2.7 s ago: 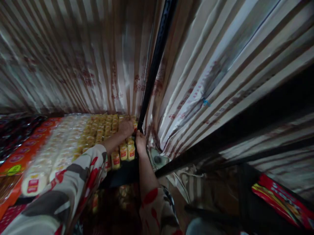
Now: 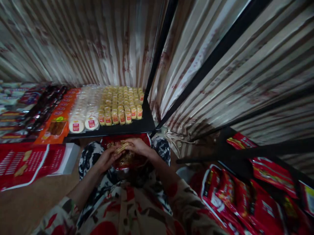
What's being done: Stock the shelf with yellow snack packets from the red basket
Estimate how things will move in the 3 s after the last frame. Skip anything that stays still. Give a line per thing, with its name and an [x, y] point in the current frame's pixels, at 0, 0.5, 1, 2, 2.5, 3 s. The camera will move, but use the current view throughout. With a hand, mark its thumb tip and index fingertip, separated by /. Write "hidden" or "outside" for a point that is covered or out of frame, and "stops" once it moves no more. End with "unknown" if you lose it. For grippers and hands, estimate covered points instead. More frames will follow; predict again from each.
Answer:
yellow snack packet: [123, 148] [122, 146] [130, 134] [146, 98] [144, 100] [142, 101]
left hand: [118, 149]/[121, 146] [117, 143]/[123, 143] [132, 132]/[129, 129] [145, 95]/[148, 92] [144, 97]/[145, 97] [143, 97]/[145, 95]
right hand: [126, 148]/[123, 143] [126, 139]/[126, 143] [135, 130]/[131, 137] [148, 103]/[149, 98] [146, 102]/[146, 99] [142, 102]/[142, 99]

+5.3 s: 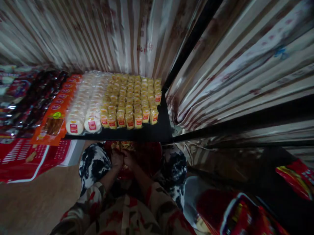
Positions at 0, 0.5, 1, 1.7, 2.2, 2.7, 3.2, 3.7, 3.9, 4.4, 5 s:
yellow snack packet: hidden hidden [124, 151] [127, 172] [143, 172] [155, 155] [171, 114] [172, 101] [168, 101] [165, 100] [165, 104]

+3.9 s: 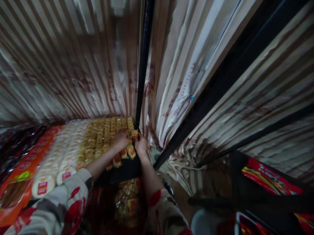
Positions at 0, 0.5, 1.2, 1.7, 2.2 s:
left hand: [127, 136]/[132, 132] [132, 137]/[134, 136] [129, 141]/[134, 139] [126, 167]/[133, 162] [127, 164]/[134, 161]
right hand: [137, 137]/[136, 133] [135, 138]/[134, 132] [138, 141]/[138, 136] [133, 158]/[133, 148] unknown

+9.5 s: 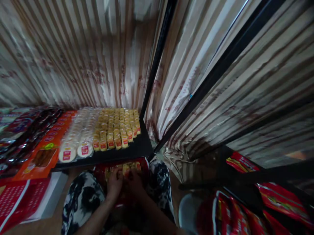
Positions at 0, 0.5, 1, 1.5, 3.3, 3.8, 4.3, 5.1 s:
yellow snack packet: [126, 170] [135, 143] [132, 139] stops
left hand: [120, 172]/[122, 169] [133, 149]/[133, 143] [131, 147]/[132, 142] [131, 146]/[132, 142] unknown
right hand: [125, 178]/[124, 171] [136, 148]/[136, 142] [133, 143]/[133, 138] [133, 143]/[132, 139] unknown

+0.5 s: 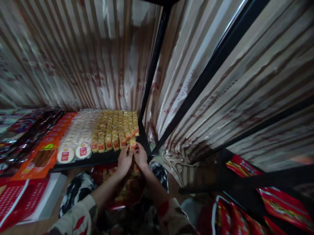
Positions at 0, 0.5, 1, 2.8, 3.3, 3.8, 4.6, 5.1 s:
yellow snack packet: [132, 144] [130, 140] stops
yellow snack packet: hidden hidden hidden hidden hidden hidden [123, 166] [133, 146]

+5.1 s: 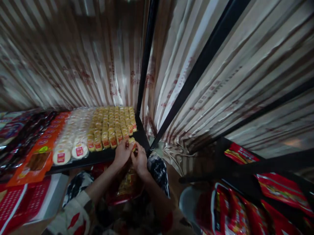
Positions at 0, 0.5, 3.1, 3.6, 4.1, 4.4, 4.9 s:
yellow snack packet: [132, 142] [134, 132] [131, 135] stops
yellow snack packet: hidden hidden hidden hidden [117, 170] [119, 169] [123, 165]

